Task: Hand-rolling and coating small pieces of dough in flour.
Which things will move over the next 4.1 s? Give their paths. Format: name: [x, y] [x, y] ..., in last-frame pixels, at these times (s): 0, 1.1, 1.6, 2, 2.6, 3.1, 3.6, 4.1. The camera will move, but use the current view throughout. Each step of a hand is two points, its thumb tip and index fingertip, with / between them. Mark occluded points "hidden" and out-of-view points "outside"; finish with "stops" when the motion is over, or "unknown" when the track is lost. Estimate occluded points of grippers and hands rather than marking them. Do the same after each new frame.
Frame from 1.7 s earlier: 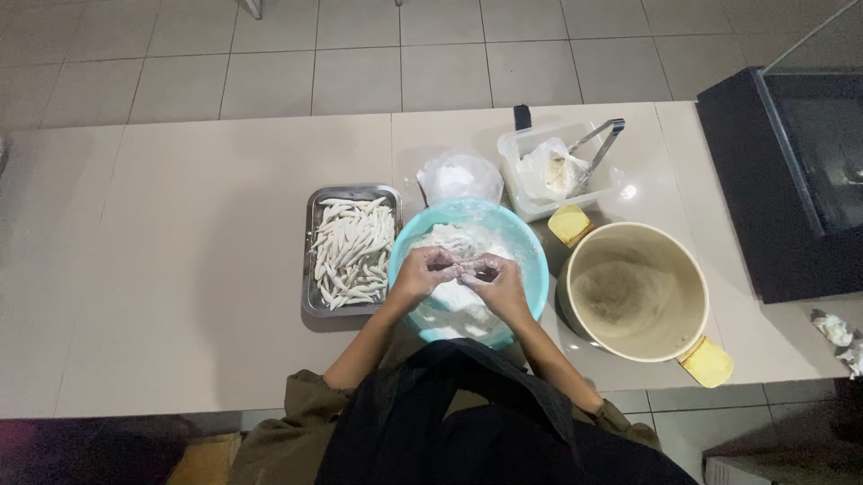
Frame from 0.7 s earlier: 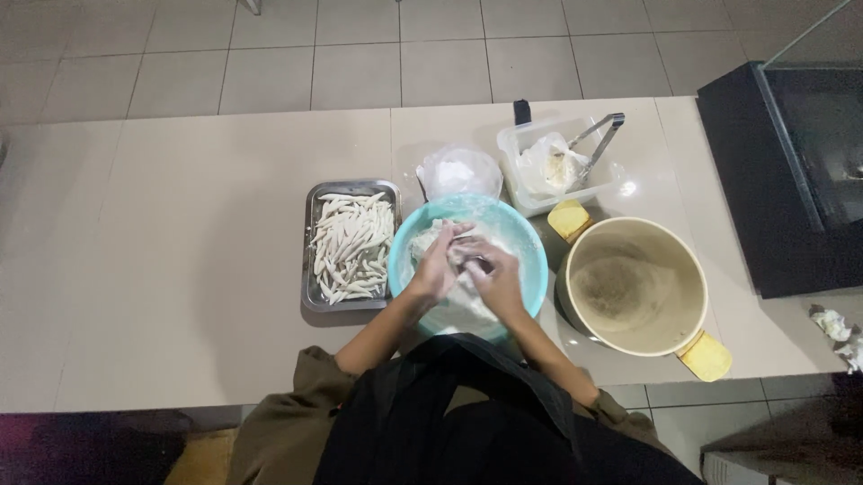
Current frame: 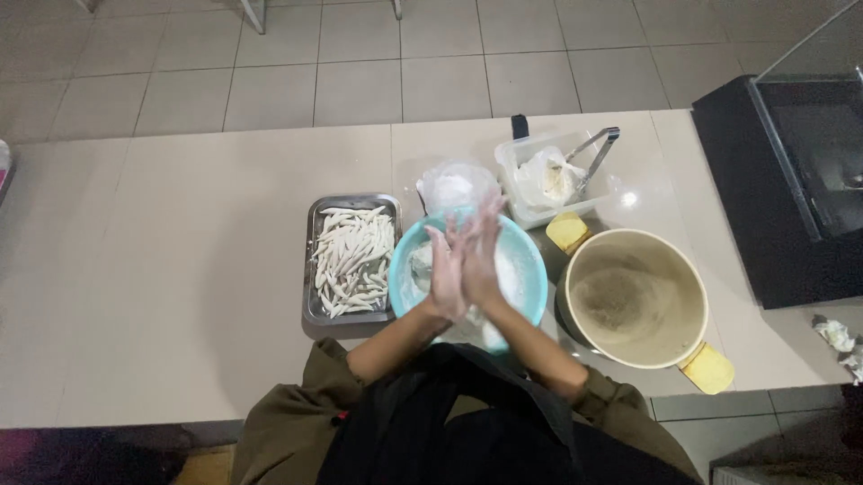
large white dough lump: [422, 263] [422, 263] [422, 263] [422, 263] [422, 263] [452, 238] [456, 244] [464, 264]
left hand: [419, 231]/[452, 212] [438, 233]/[476, 207] [426, 239]/[448, 244] [371, 221]/[350, 203] [414, 236]/[412, 218] [431, 272]/[442, 224] [448, 277]/[447, 238] [447, 284]/[458, 241]
right hand: [459, 232]/[483, 197] [445, 259]/[447, 219] [481, 237]/[489, 230] [451, 306]/[432, 295] [448, 308]/[430, 292] [445, 313]/[439, 290] [455, 283]/[469, 236] [461, 290]/[474, 243]

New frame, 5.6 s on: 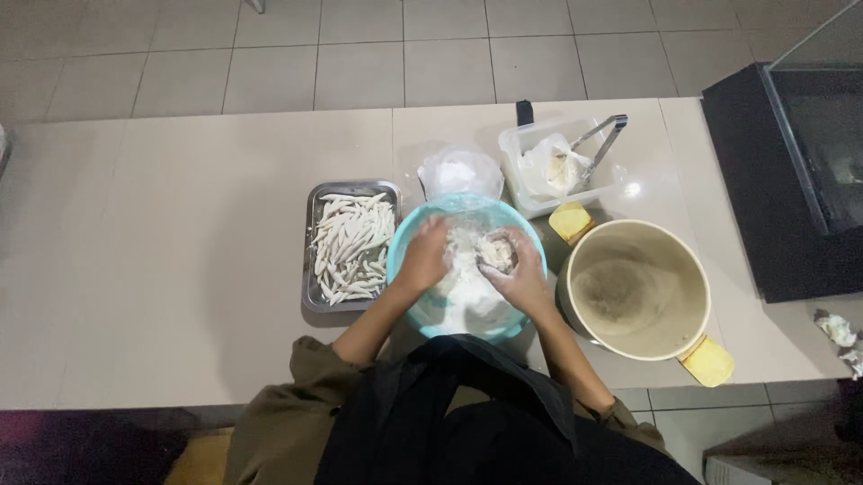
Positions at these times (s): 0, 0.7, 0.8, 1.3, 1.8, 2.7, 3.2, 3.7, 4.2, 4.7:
large white dough lump: [496, 253] [456, 262] [457, 260] [461, 267] [456, 263] [464, 244] [451, 240] [457, 255] stops
small handful of white dough: hidden hidden hidden hidden hidden [515, 193] [453, 228] hidden hidden hidden
left hand: [450, 246]/[456, 218] [458, 236]/[459, 232] [458, 231]/[460, 233] [442, 235]/[479, 243] [460, 239]/[465, 236] [451, 216]/[479, 218] [438, 218]/[463, 219] [441, 219]/[458, 226] [444, 230]/[466, 228] [449, 224]/[467, 220]
right hand: [480, 266]/[493, 237] [518, 209]/[520, 195] [546, 178]/[547, 166] [545, 170]/[544, 159] [542, 174]/[544, 161] [528, 177]/[523, 176] [452, 256]/[446, 232] [460, 168]/[456, 155] [455, 187]/[453, 169] [462, 156]/[465, 152]

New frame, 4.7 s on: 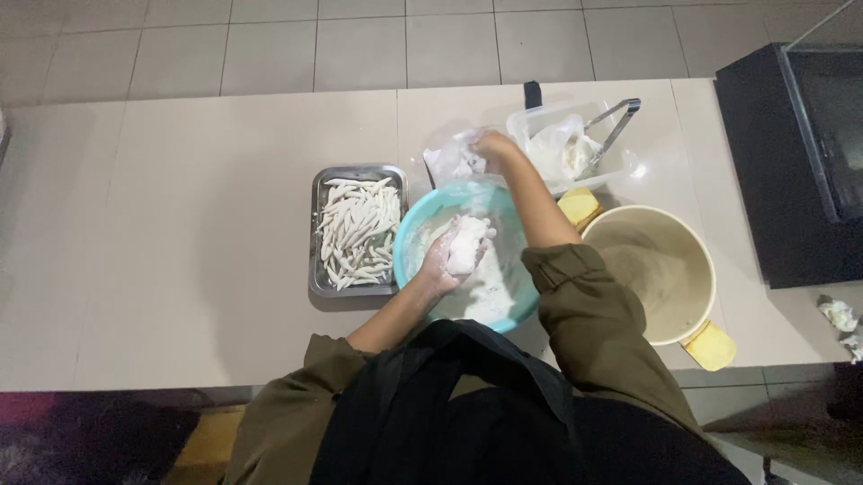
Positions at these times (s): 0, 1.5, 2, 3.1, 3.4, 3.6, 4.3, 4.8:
left hand: [456, 218]/[475, 215] [446, 229]/[480, 223] [455, 223]/[474, 221] [459, 232]/[463, 217] [453, 227]/[489, 232] [457, 226]/[483, 229] [467, 241]/[481, 230] [453, 234]/[458, 216]
right hand: [468, 146]/[470, 141] [458, 238]/[480, 217] [465, 246]/[470, 221] [470, 245]/[466, 227] [472, 240]/[478, 222] [469, 253]/[485, 215] [469, 251]/[468, 218] [470, 243]/[479, 226]

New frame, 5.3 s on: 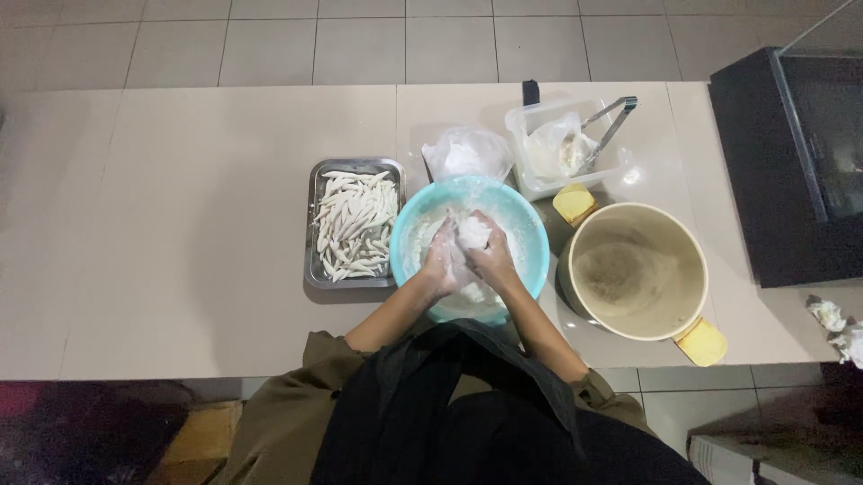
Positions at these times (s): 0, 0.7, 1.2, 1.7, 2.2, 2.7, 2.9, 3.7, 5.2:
large white dough lump: [473, 234] [461, 239] [472, 234] [494, 228] [491, 228] [476, 234] [476, 235] [481, 245] [484, 231]
left hand: [445, 214]/[484, 221] [450, 220]/[463, 220] [452, 221]/[460, 202] [452, 219]/[488, 225] [490, 235]/[492, 224] [479, 224]/[485, 225] [465, 237]/[484, 212] [442, 216]/[482, 217] [474, 225]/[468, 201]
right hand: [465, 238]/[475, 213] [462, 240]/[459, 216] [465, 236]/[463, 222] [484, 227]/[493, 220] [487, 222]/[495, 206] [487, 231]/[479, 217] [483, 235]/[479, 207] [485, 244]/[483, 230] [477, 232]/[475, 220]

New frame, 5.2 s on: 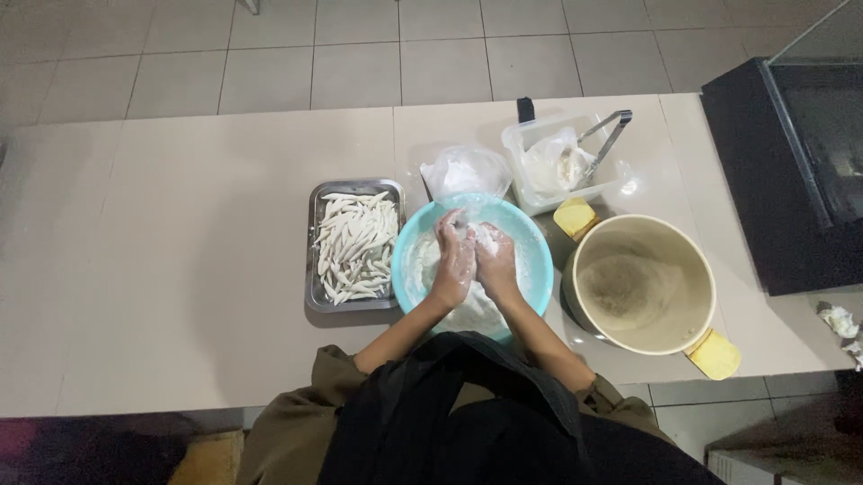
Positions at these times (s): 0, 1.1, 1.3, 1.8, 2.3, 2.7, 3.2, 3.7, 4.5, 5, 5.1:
large white dough lump: [481, 240] [473, 257] [488, 249] [487, 247] [471, 248] [466, 242] [434, 238] [446, 235] [444, 233] [447, 239] [451, 243]
left hand: [470, 235]/[464, 211] [473, 242]/[477, 238] [493, 257]/[484, 223] [458, 231]/[474, 219] [438, 215]/[484, 209] [450, 235]/[470, 227] [447, 238]/[435, 222] [460, 234]/[449, 220] [452, 227]/[450, 218] [435, 225]/[448, 215] [440, 225]/[454, 218]
right hand: [474, 241]/[472, 229] [481, 233]/[458, 226] [489, 227]/[465, 223] [474, 248]/[475, 233] [462, 248]/[484, 217] [457, 252]/[490, 206] [461, 306]/[485, 246] [459, 306]/[444, 298] [471, 314]/[472, 279] [451, 322]/[447, 302] [459, 312]/[461, 291]

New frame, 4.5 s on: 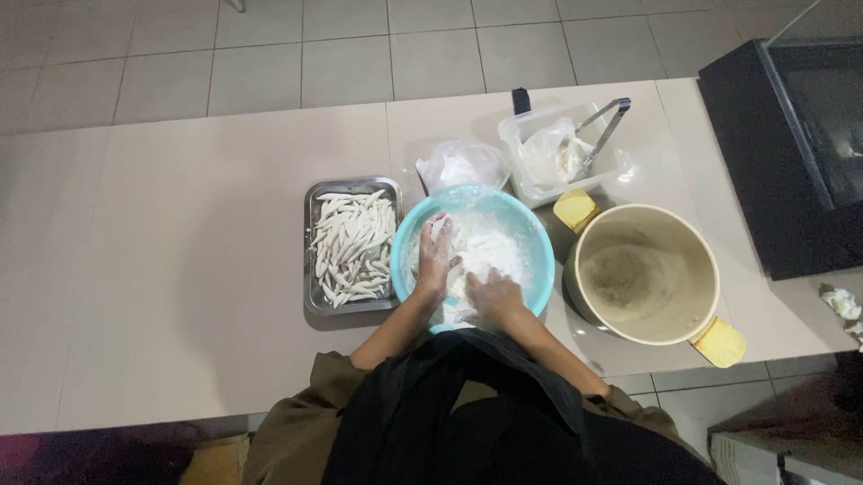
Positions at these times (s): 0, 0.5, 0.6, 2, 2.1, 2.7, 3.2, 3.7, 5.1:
large white dough lump: [440, 232] [443, 237] [447, 241] [474, 248] [471, 248] [485, 236] [468, 240] [474, 251] [464, 250]
left hand: [448, 225]/[445, 216] [430, 224]/[443, 213] [435, 223]/[449, 216] [468, 236]/[460, 218] [464, 232]/[449, 213] [452, 221]/[489, 227] [455, 225]/[465, 236] [483, 256]/[469, 225] [421, 233]/[442, 212]
right hand: [471, 311]/[470, 276] [451, 320]/[447, 301] [458, 310]/[460, 288] [488, 238]/[472, 232] [484, 238]/[468, 234] [471, 236]/[489, 224] [465, 246]/[477, 216] [481, 233]/[462, 233] [455, 249]/[461, 224]

